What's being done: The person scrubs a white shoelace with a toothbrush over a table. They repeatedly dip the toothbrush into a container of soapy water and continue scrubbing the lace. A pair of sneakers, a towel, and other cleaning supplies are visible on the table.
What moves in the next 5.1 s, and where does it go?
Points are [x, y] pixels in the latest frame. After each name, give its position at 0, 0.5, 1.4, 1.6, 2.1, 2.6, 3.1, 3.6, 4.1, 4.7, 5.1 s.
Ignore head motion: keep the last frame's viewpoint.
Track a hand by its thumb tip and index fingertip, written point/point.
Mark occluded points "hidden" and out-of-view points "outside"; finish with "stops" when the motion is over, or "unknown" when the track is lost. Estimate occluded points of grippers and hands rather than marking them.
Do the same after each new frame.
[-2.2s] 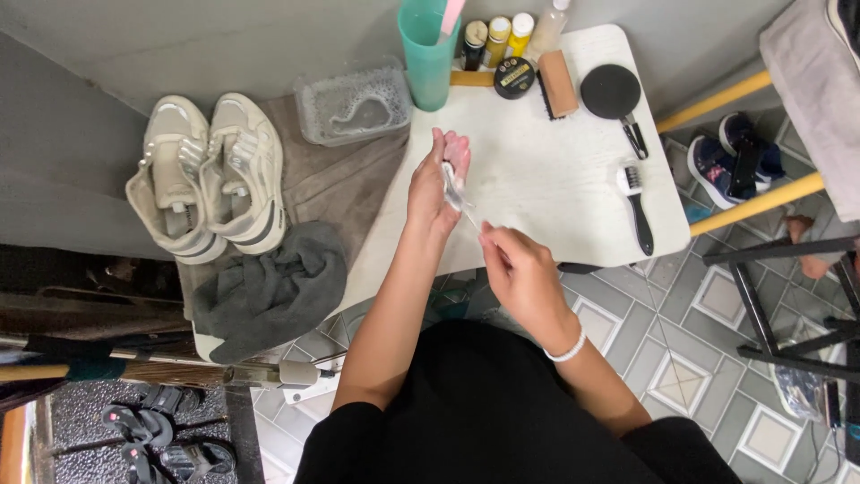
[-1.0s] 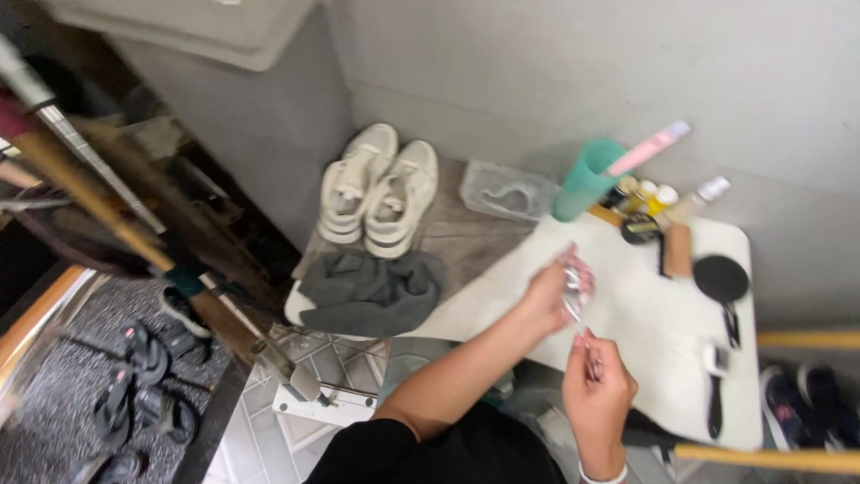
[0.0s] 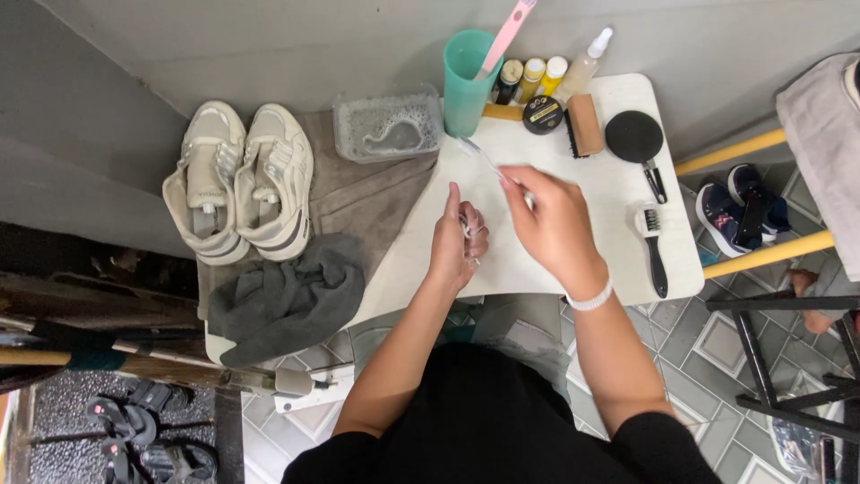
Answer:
white shoelace: [468, 235] [485, 232] [478, 211] [486, 220] [473, 210] [482, 214] [476, 213] [467, 206] [480, 209] [477, 210] [466, 219]
clear white toothbrush: [499, 172] [432, 141] [504, 239] [507, 234] [499, 250] [506, 239] [510, 240] [500, 247] [509, 227] [509, 240] [507, 236]
left hand: [453, 183]/[472, 222] [503, 235]/[495, 213] [466, 179]/[485, 186] [473, 174]/[483, 200] [459, 167]/[471, 189] [471, 168]/[485, 189] [458, 165]/[477, 186] [452, 158]/[471, 176] [469, 161]/[485, 177] [475, 164]/[485, 166] [447, 165]/[467, 195]
right hand: [510, 180]/[495, 174] [444, 148]/[432, 145] [507, 253]/[499, 257] [509, 248]/[503, 251] [501, 260]/[498, 271] [508, 250]/[503, 262] [514, 244]/[509, 258] [503, 258]/[499, 266] [513, 235]/[507, 242] [514, 247]/[510, 254] [512, 248]/[508, 248]

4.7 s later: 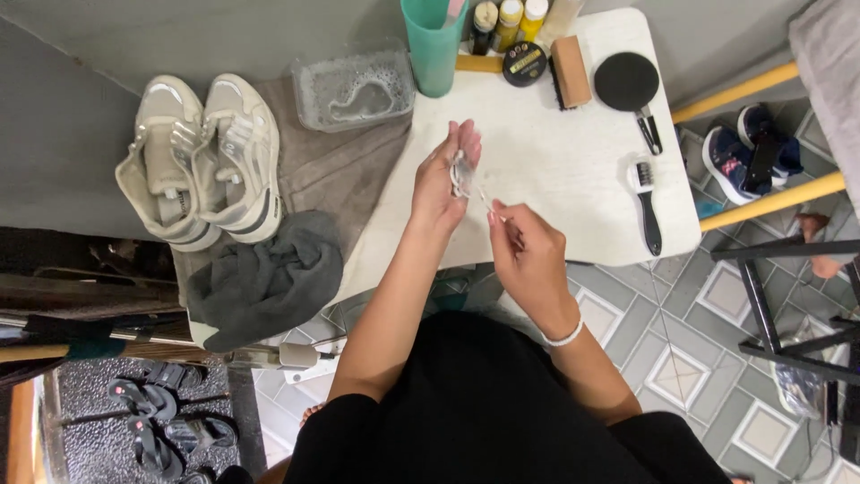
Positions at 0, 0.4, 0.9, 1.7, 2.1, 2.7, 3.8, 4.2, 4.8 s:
white shoelace: [460, 175] [446, 186] [441, 165] [443, 180] [431, 186] [452, 185] [453, 176] [454, 178] [431, 189]
clear white toothbrush: [489, 207] [487, 202] [501, 201] [507, 211] [493, 234] [494, 236] [495, 219] [502, 171] [438, 121]
left hand: [454, 125]/[467, 126] [422, 128]/[446, 159] [433, 130]/[447, 131] [434, 130]/[450, 142] [410, 144]/[441, 178] [440, 145]/[465, 147] [437, 139]/[464, 143] [444, 156]/[463, 147] [428, 159]/[431, 188]
right hand: [494, 214]/[490, 221] [493, 215]/[489, 215] [509, 217]/[501, 204] [515, 226]/[509, 211] [502, 250]/[494, 233] [504, 251]/[496, 245] [502, 234]/[499, 228] [513, 189]/[507, 181] [454, 130]/[441, 129]

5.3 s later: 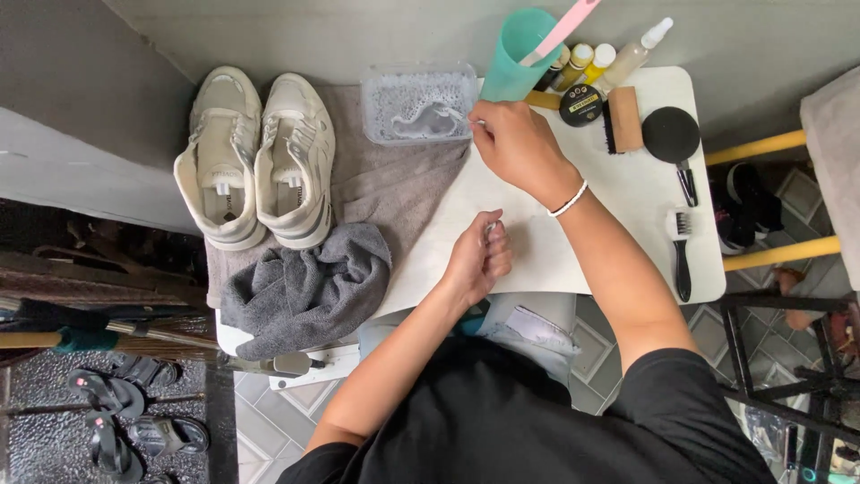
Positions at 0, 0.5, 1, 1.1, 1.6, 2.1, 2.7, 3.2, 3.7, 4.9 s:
white shoelace: [489, 234] [499, 209] [521, 214] [518, 212] [516, 197] [516, 204] [513, 199] [503, 216] [512, 209] [523, 207]
clear white toothbrush: [473, 122] [552, 195] [565, 243] [560, 242] [546, 241] [560, 236] [540, 244] [536, 172] [472, 130] [551, 235]
left hand: [498, 210]/[491, 237] [499, 186]/[513, 181] [520, 188]/[535, 186] [516, 183]/[531, 184] [514, 161]/[526, 164] [516, 163]/[522, 180] [513, 157]/[525, 170] [495, 175]/[499, 206] [510, 192]/[521, 210] [523, 164]/[533, 179]
right hand: [481, 125]/[473, 131] [563, 211]/[553, 196] [570, 256]/[565, 248] [563, 256]/[560, 249] [550, 257]/[546, 259] [564, 251]/[559, 254] [551, 258]/[545, 264] [546, 184]/[541, 180] [478, 136]/[472, 135] [559, 242]/[552, 250]

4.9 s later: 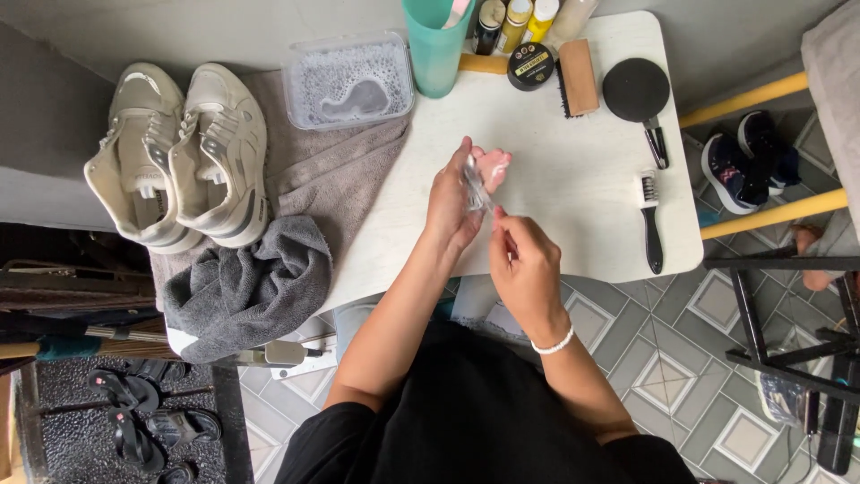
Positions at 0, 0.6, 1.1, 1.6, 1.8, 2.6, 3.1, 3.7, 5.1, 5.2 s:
white shoelace: [474, 186] [471, 183] [466, 183] [472, 186] [460, 183] [471, 179] [463, 183] [456, 173] [456, 181] [450, 179]
clear white toothbrush: [493, 215] [493, 225] [481, 214] [491, 211] [480, 228] [483, 213] [479, 224] [475, 220] [479, 209] [470, 221]
left hand: [469, 139]/[482, 154] [464, 137]/[475, 154] [457, 134]/[478, 148] [462, 132]/[484, 141] [448, 125]/[471, 130] [458, 127]/[484, 132] [448, 130]/[480, 131] [438, 118]/[467, 122] [440, 123]/[452, 141] [431, 121]/[441, 141]
right hand: [502, 222]/[495, 231] [501, 232]/[494, 242] [488, 228]/[483, 237] [500, 223]/[494, 233] [492, 244]/[486, 254] [488, 227]/[483, 236] [486, 234]/[481, 244] [486, 236]/[477, 248] [487, 224]/[479, 227] [480, 236]/[472, 243]

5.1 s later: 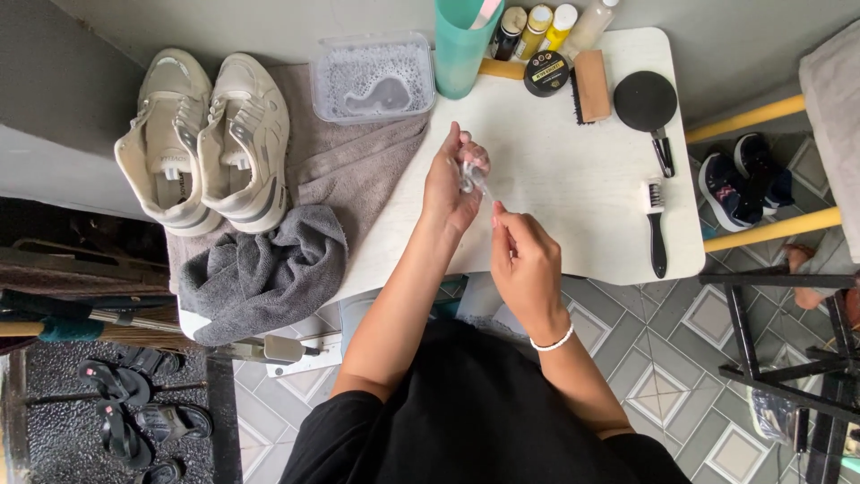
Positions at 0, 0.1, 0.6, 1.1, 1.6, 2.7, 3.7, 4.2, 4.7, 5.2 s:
white shoelace: [469, 177] [463, 175] [476, 178] [476, 184] [482, 183] [475, 186] [453, 180] [467, 188] [467, 199] [453, 202]
clear white toothbrush: [493, 203] [484, 214] [492, 197] [490, 219] [501, 202] [496, 209] [496, 218] [486, 222] [481, 148] [420, 104]
left hand: [455, 121]/[467, 139] [447, 119]/[457, 138] [466, 131]/[489, 152] [462, 129]/[473, 154] [475, 128]/[491, 151] [460, 133]/[481, 151] [414, 129]/[436, 153] [446, 133]/[458, 158] [467, 170]/[481, 168] [451, 172]/[467, 172]
right hand: [501, 218]/[493, 221] [493, 229]/[485, 235] [497, 207]/[491, 215] [498, 231]/[492, 244] [509, 212]/[500, 226] [504, 221]/[495, 231] [507, 234]/[499, 236] [492, 235]/[488, 237] [496, 156]/[487, 153] [429, 108]/[427, 116]

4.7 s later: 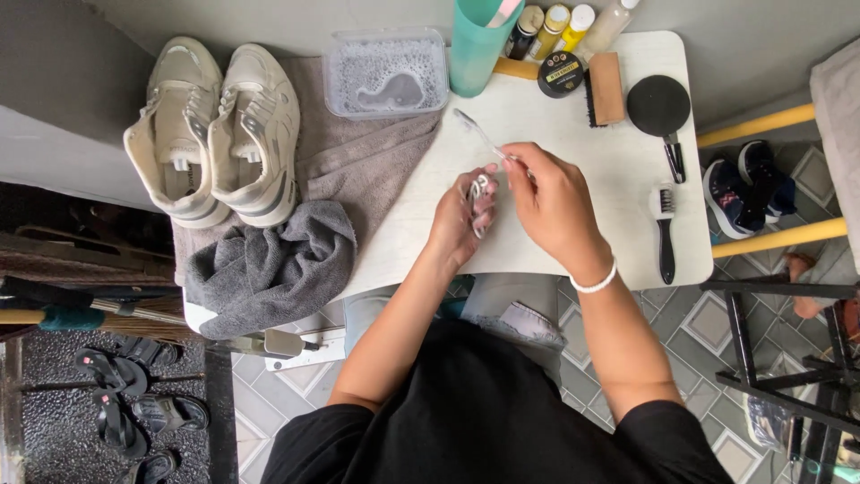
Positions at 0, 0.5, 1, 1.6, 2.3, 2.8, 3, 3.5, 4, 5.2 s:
white shoelace: [478, 200] [464, 203] [476, 187] [494, 193] [482, 188] [471, 174] [473, 168] [495, 179] [500, 186] [484, 179]
clear white toothbrush: [497, 151] [436, 103] [520, 199] [531, 217] [527, 217] [536, 212] [535, 211] [530, 203] [523, 203] [519, 228]
left hand: [480, 172]/[494, 170] [464, 173]/[479, 174] [473, 152]/[485, 159] [484, 127]/[490, 157] [482, 137]/[486, 164] [468, 121]/[481, 154] [471, 138]/[487, 152] [493, 132]/[505, 144] [494, 147]/[514, 141] [473, 124]/[491, 129]
right hand: [512, 159]/[503, 156] [445, 107]/[443, 116] [529, 216]/[522, 198] [542, 227]/[536, 223] [537, 233]/[533, 224] [548, 227]/[543, 214] [545, 226]/[541, 215] [539, 218]/[534, 208] [528, 215]/[523, 222] [528, 242]/[525, 245]

